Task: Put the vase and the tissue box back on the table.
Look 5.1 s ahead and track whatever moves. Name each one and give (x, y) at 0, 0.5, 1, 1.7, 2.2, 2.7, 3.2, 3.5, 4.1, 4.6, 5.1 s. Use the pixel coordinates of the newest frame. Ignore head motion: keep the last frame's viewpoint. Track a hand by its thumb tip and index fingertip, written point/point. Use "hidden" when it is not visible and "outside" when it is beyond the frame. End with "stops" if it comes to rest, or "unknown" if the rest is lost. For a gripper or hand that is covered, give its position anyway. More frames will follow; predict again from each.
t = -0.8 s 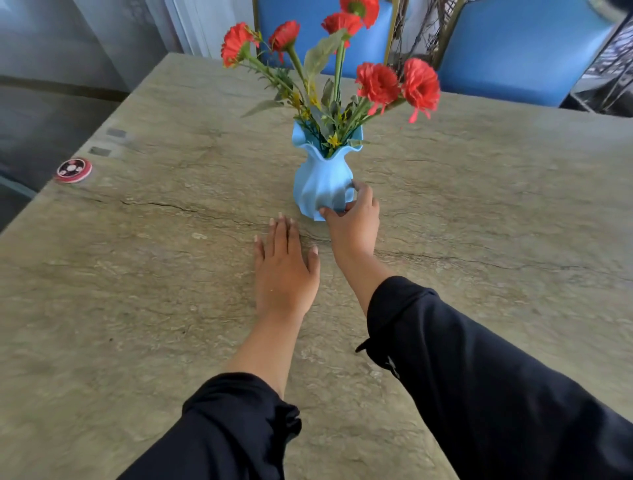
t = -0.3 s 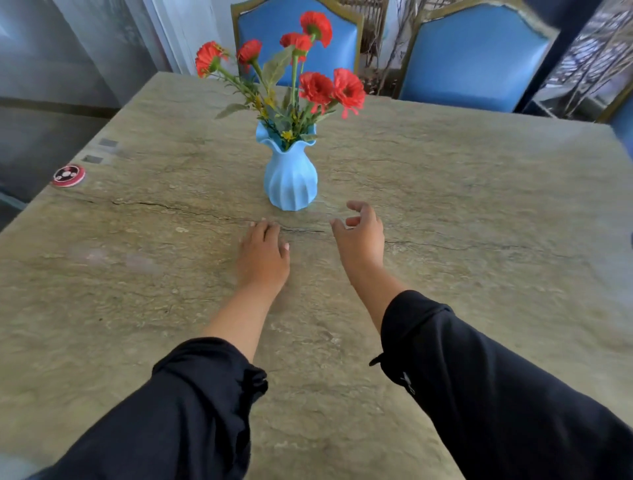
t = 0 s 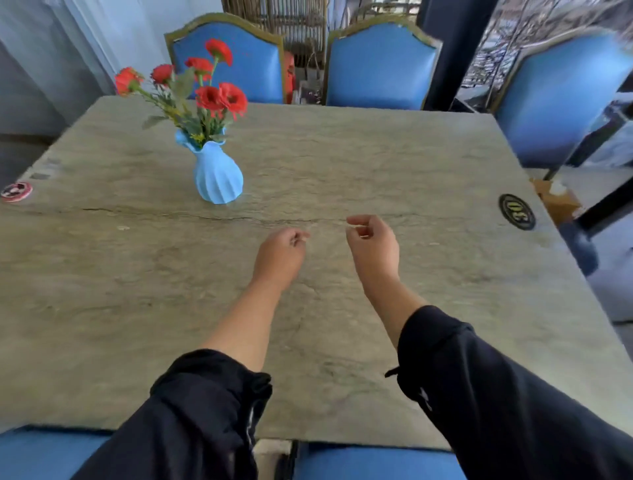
wooden tissue box: (557, 202) (557, 202) (557, 202) (557, 202) (557, 191) (557, 192) (624, 177) outside (602, 208) (431, 207) (338, 182)
left hand: (300, 238)/(308, 234) (562, 289)/(569, 283) outside (601, 194)/(614, 190) (557, 196)/(541, 193) (556, 195)/(546, 192) (620, 179)/(600, 176) outside/(631, 180) (597, 219)/(564, 214) (423, 217)/(399, 213) (325, 191)/(303, 186)
right hand: (353, 228)/(349, 219) outside outside (626, 205)/(628, 194) (566, 209)/(571, 177) (565, 205)/(569, 177) (623, 197)/outside outside (613, 246)/(617, 176) (441, 242)/(446, 178) (343, 210)/(354, 157)

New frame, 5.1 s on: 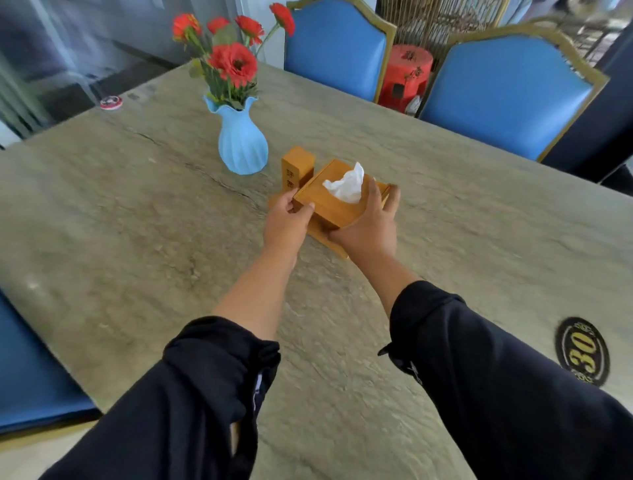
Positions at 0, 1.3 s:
wooden tissue box: (334, 199) (316, 180)
left hand: (311, 202)/(298, 186) (307, 257)/(290, 231)
right hand: (322, 231)/(370, 178) (330, 223)/(351, 173)

